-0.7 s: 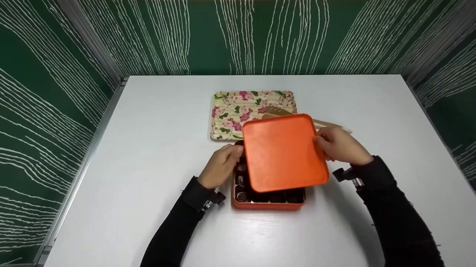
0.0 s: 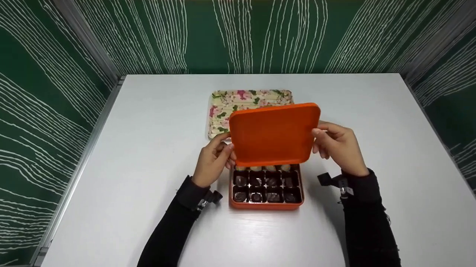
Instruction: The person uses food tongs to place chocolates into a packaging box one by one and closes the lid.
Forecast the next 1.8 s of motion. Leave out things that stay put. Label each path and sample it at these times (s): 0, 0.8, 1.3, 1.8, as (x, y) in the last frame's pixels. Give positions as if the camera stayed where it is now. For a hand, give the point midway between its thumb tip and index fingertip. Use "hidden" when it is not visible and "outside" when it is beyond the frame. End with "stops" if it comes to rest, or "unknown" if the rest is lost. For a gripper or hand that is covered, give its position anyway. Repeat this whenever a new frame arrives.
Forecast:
orange square box lid: (273, 135) (268, 170) stops
left hand: (243, 139) (246, 153) (246, 153) (249, 157)
right hand: (319, 130) (304, 151) (300, 152) (299, 153)

